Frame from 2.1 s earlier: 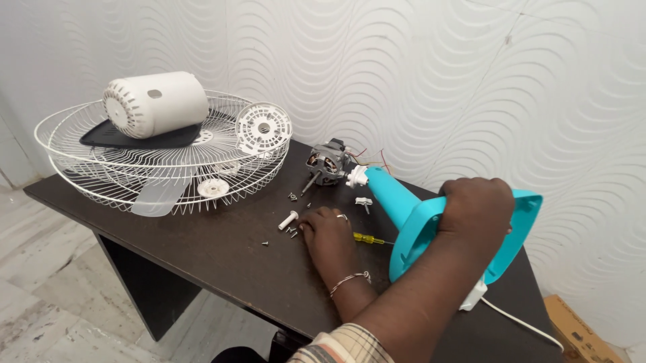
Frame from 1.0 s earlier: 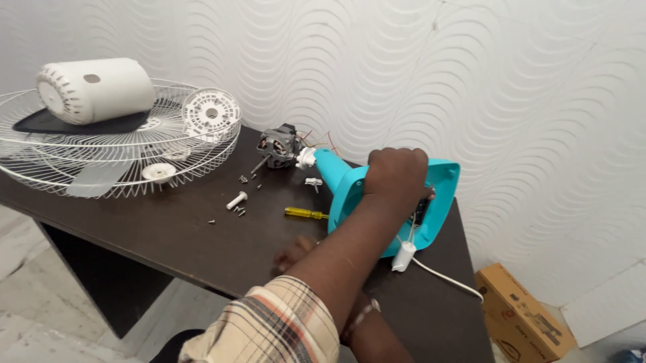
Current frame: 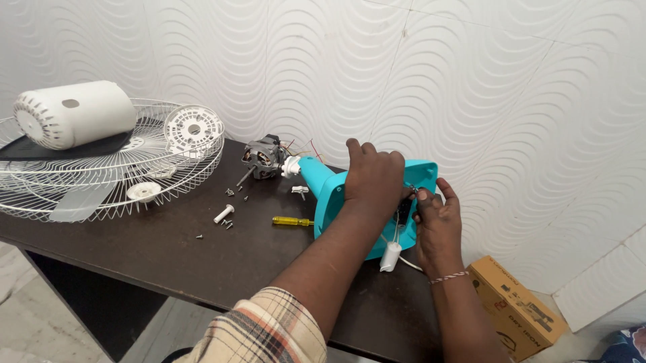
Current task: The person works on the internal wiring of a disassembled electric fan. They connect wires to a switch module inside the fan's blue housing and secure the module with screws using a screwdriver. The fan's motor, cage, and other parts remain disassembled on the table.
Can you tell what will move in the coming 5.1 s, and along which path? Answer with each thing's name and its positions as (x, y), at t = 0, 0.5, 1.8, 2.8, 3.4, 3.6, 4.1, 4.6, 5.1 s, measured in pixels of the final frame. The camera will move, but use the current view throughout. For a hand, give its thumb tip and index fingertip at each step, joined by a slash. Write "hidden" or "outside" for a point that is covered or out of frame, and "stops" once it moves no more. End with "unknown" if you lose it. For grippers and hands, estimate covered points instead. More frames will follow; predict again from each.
small silver screw: (415, 190) (414, 188) (415, 192) (414, 191) (413, 188) (413, 188) (416, 188) (423, 192) (432, 199)
left hand: (409, 193)/(386, 169) (410, 196)/(386, 172) (412, 196)/(388, 175) (410, 196)/(388, 172) (408, 192)/(390, 171) (405, 191)/(390, 170) (402, 189)/(392, 170) (395, 182)/(388, 167) (404, 183)/(406, 151)
right hand: (418, 191)/(435, 180) (417, 190)/(441, 171) (418, 198)/(440, 170) (417, 197)/(418, 183) (416, 193)/(418, 182) (416, 194)/(420, 183) (416, 191)/(420, 186) (428, 195)/(429, 193) (432, 200)/(441, 198)

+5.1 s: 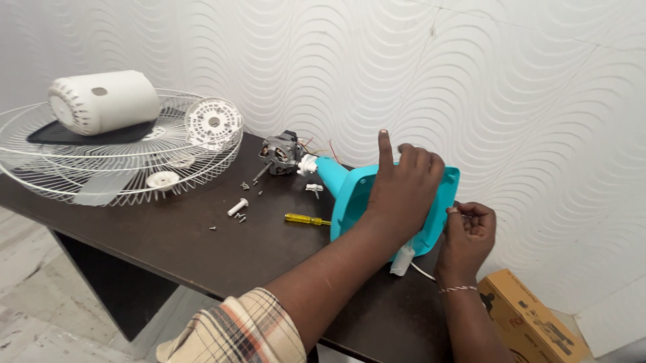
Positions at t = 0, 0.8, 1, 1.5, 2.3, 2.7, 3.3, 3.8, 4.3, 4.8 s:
small silver screw: (213, 228) (222, 226) (224, 225) (229, 224) (270, 226) (345, 215) (459, 204) (441, 197) (433, 194) (434, 191)
small silver screw: (451, 207) (352, 223) (326, 227) (263, 238) stops
left hand: (422, 187)/(427, 155) (206, 226)/(207, 214) (210, 226)/(210, 221) (228, 233)/(230, 225) (267, 232)/(268, 219) (328, 220)/(334, 210) (432, 193)/(417, 169) (426, 200)/(408, 180) (420, 196)/(404, 177) (422, 200)/(406, 174)
right hand: (451, 207)/(461, 206) (290, 246)/(286, 236) (264, 251)/(258, 243) (269, 245)/(260, 230) (279, 233)/(279, 218) (353, 226)/(358, 210) (463, 211)/(460, 206) (445, 201)/(448, 191) (437, 192)/(444, 187) (436, 192)/(435, 188)

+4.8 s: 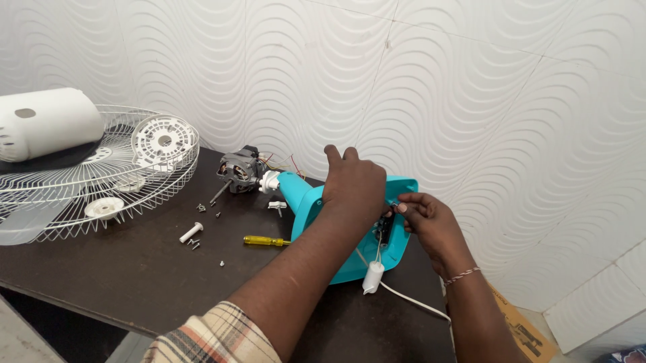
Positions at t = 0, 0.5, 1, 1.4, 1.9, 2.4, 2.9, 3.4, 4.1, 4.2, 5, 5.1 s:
yellow screwdriver: (268, 241) (268, 241) (268, 241) (268, 241) (268, 241) (284, 243) hidden hidden (428, 233) stops
right hand: (398, 205)/(398, 200) (396, 206)/(393, 204) (397, 207)/(397, 204) (396, 211)/(401, 206) (274, 305)/(283, 276) (238, 261)/(250, 225) (231, 269)/(231, 237) (315, 336)/(322, 311) (446, 240)/(452, 236) (446, 240)/(451, 235) stops

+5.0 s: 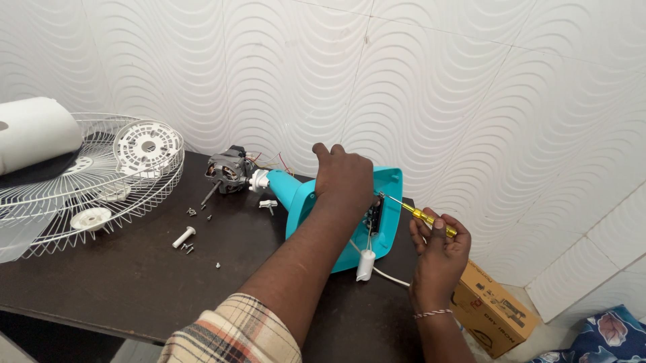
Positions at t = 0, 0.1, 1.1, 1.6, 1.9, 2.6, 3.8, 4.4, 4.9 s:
yellow screwdriver: (420, 215) (419, 214) (419, 209) (417, 206) (420, 203) (416, 204) (415, 201) stops
right hand: (439, 220)/(442, 217) (439, 219)/(441, 217) (428, 208)/(427, 213) (424, 201)/(429, 211) (424, 202)/(432, 213) (419, 202)/(430, 209) (420, 191)/(427, 199) (426, 189)/(426, 183) (428, 192)/(431, 192)

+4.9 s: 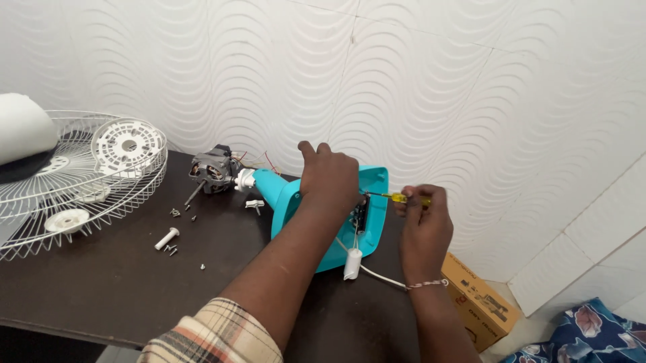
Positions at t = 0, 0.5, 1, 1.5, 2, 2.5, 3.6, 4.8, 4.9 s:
yellow screwdriver: (401, 198) (392, 196) (401, 201) (400, 200) (401, 202) (347, 234) (243, 242) stops
left hand: (359, 201)/(341, 176) (355, 204)/(338, 180) (356, 203)/(339, 177) (358, 204)/(340, 177) (367, 191)/(350, 169) (355, 181)/(342, 158) (208, 256)/(216, 258) (221, 263)/(227, 274) (223, 263)/(225, 274)
right hand: (411, 191)/(414, 190) (390, 194)/(395, 189) (407, 195)/(414, 196) (398, 197)/(413, 198) (403, 193)/(414, 197) (344, 231)/(353, 224) (216, 273)/(215, 254) (238, 280)/(246, 274) (270, 269)/(278, 264)

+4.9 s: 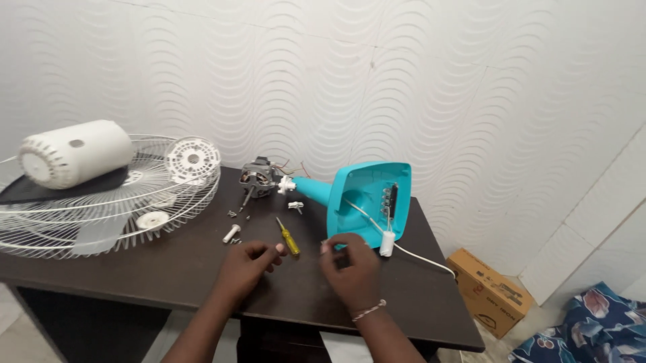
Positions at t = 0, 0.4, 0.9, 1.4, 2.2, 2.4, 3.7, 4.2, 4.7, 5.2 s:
white cylindrical capacitor: (387, 243) (387, 243) (387, 243) (387, 243) (387, 243) (387, 243) (367, 222) (370, 199) stops
left hand: (282, 247)/(282, 257) (380, 250)/(379, 242) (395, 217)/(381, 204) (381, 209)/(379, 203) (388, 220)/(381, 198) (385, 223)/(386, 192) (356, 226)/(354, 223) (361, 198)/(357, 190) (362, 200)/(359, 190) (368, 207)/(367, 197)
right hand: (326, 246)/(333, 242) (428, 196)/(425, 198) (406, 198)/(405, 202) (402, 200)/(402, 204) (402, 201)/(400, 205) (404, 203)/(402, 207) (396, 208)/(398, 210) (394, 207)/(397, 210) (397, 204)/(401, 201) (385, 203)/(378, 217)

